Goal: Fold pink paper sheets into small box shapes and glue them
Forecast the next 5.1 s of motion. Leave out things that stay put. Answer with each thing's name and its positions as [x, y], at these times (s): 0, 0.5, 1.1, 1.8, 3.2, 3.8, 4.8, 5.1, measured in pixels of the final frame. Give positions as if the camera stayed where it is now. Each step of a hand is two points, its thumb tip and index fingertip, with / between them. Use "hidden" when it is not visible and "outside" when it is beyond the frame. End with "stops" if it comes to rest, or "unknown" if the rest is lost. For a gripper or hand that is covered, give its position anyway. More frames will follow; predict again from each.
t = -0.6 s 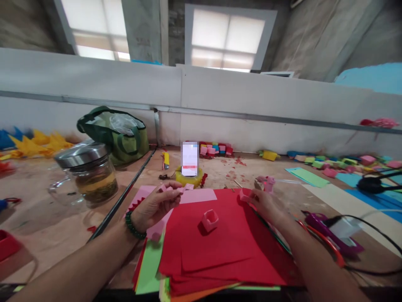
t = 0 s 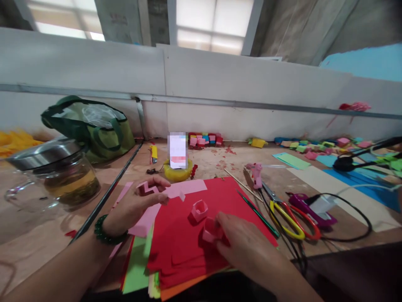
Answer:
folded pink paper strip: [161, 191] [179, 194] [197, 204] [205, 205] [208, 223] [209, 224] [214, 222] [203, 224]
thin wooden stick: [242, 185] [260, 185] [289, 186] hidden [246, 209] [248, 216] [285, 213] [251, 212]
left hand: [169, 195]/[167, 188] [188, 197]/[184, 195] [210, 212]/[207, 210] [213, 211]/[210, 205] [211, 235]/[215, 214] [213, 234]/[214, 225] [212, 236]/[210, 227] [215, 238]/[210, 211]

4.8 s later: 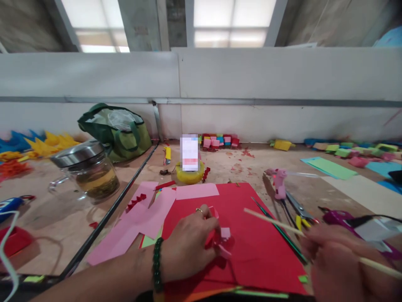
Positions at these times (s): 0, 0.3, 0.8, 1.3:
folded pink paper strip: [224, 233] [211, 234] [213, 234] hidden
thin wooden stick: [314, 238] [268, 229] stops
left hand: [220, 248]/[219, 238] [223, 253]/[219, 220] [211, 238]/[217, 235] [208, 244]/[215, 248]
right hand: [317, 238]/[301, 234] [271, 221]/[250, 206] [228, 246]/[224, 210] [205, 249]/[208, 239]

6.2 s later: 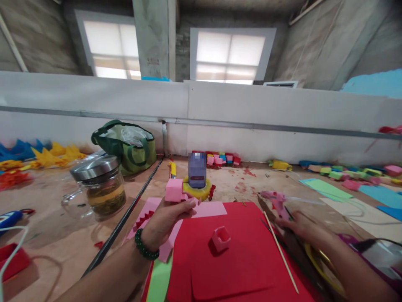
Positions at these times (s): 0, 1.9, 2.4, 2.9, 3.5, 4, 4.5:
small pink paper box: [175, 190] [192, 210] [208, 230] [211, 234] [227, 235] [224, 231] [205, 239]
small pink paper box: [221, 238] [221, 238] [221, 238] [221, 238] [221, 238] [221, 238] [220, 248]
folded pink paper strip: [192, 200] [208, 227] [217, 245] hidden hidden hidden hidden
thin wooden stick: [281, 251] [321, 262] [279, 237] [256, 239] [251, 250] [249, 258] [251, 253]
left hand: [197, 201]/[195, 199] [214, 229]/[208, 225] [218, 245]/[216, 246] [222, 252]/[219, 251] [218, 232]/[216, 210] [229, 236]/[228, 222] [217, 255]/[211, 234]
right hand: [278, 216]/[293, 226] [312, 260]/[309, 246] [267, 238]/[263, 230] [249, 241]/[244, 238] [248, 254]/[241, 245] [246, 262]/[239, 256] [246, 256]/[240, 247]

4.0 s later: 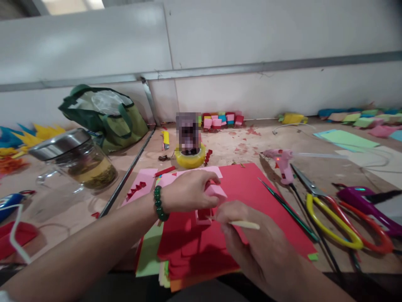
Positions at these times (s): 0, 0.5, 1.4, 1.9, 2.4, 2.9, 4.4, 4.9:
small pink paper box: [215, 194] [193, 203] [200, 202] [201, 203] [200, 203] [202, 202] [184, 180] [172, 162]
small pink paper box: [203, 216] [205, 214] [205, 216] [206, 216] [204, 218] [204, 217] [200, 199] [187, 175]
thin wooden stick: [236, 222] [238, 214] [242, 202] [243, 200] [238, 200] [233, 201] [295, 199] [251, 187]
left hand: [219, 200]/[221, 185] [204, 218]/[200, 198] [209, 221]/[204, 194] [209, 221]/[205, 195] [209, 220]/[206, 195] [210, 222]/[205, 195] [201, 204]/[197, 187] [188, 176]/[192, 169]
right hand: [229, 229]/[219, 226] [232, 221]/[223, 215] [233, 212]/[225, 206] [233, 210]/[226, 205] unknown

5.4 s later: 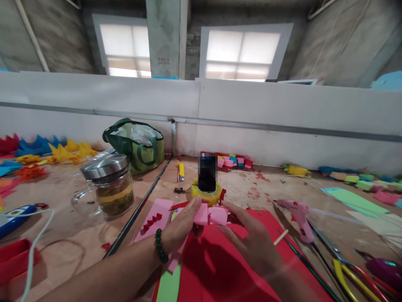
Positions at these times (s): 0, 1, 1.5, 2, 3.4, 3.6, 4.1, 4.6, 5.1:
small pink paper box: [201, 214] [203, 218] [203, 217] [204, 220] [205, 220] [206, 220] [205, 221] [208, 223] [204, 216]
left hand: [201, 195]/[210, 203] [202, 200]/[209, 220] [201, 200]/[206, 224] [205, 202]/[211, 219] [205, 201]/[212, 219] [204, 202]/[211, 218] [206, 203]/[209, 215] [207, 206]/[211, 215] [205, 200]/[210, 207]
right hand: [222, 224]/[221, 202] [222, 227]/[216, 207] [222, 224]/[216, 206] [218, 225]/[216, 204] [217, 218]/[214, 204] [217, 218]/[214, 204] [214, 223]/[212, 207] [215, 230]/[213, 202] [215, 232]/[216, 203]

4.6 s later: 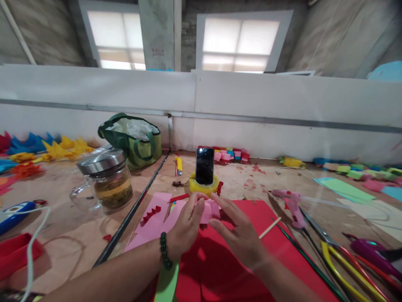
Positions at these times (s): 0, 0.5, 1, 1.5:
small pink paper box: [205, 212] [201, 206] [201, 206] [199, 203]
left hand: [204, 196]/[209, 205] [202, 191]/[207, 198] [200, 192]/[205, 195] [207, 202]/[204, 193]
right hand: [211, 219]/[210, 193] [212, 221]/[212, 194] [203, 233]/[215, 197] [202, 241]/[213, 198]

